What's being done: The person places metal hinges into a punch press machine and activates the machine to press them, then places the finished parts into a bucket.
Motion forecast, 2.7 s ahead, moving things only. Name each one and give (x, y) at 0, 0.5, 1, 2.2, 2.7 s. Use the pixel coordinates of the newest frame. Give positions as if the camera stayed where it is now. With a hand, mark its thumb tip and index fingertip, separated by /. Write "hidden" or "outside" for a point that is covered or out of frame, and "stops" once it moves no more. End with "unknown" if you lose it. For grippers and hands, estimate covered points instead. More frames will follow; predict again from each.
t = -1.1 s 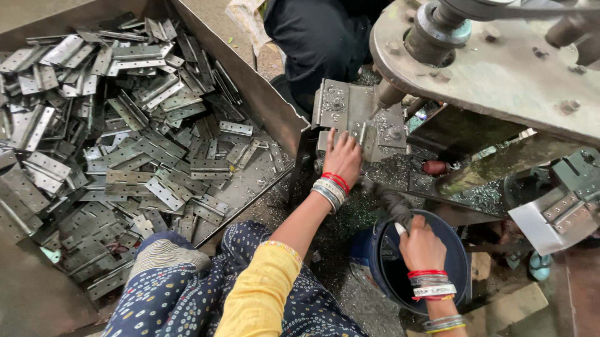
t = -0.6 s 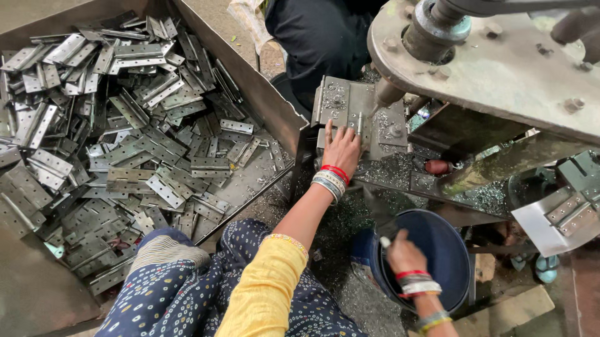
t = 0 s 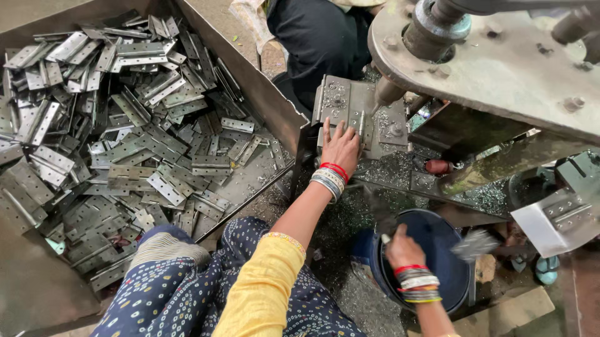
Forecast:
steel hinge: (361, 125) (360, 120) (361, 117) (360, 103) (370, 101)
dark cloth-wrapped press lever: (384, 217) (388, 205) (386, 213) stops
left hand: (353, 147)/(354, 138) (354, 142)/(356, 133) (369, 155)/(353, 130) (378, 145)/(357, 110) (306, 111)/(310, 103)
right hand: (393, 244)/(403, 232) (402, 233)/(409, 225) (398, 241)/(406, 229) (396, 238)/(406, 224) (391, 239)/(408, 226)

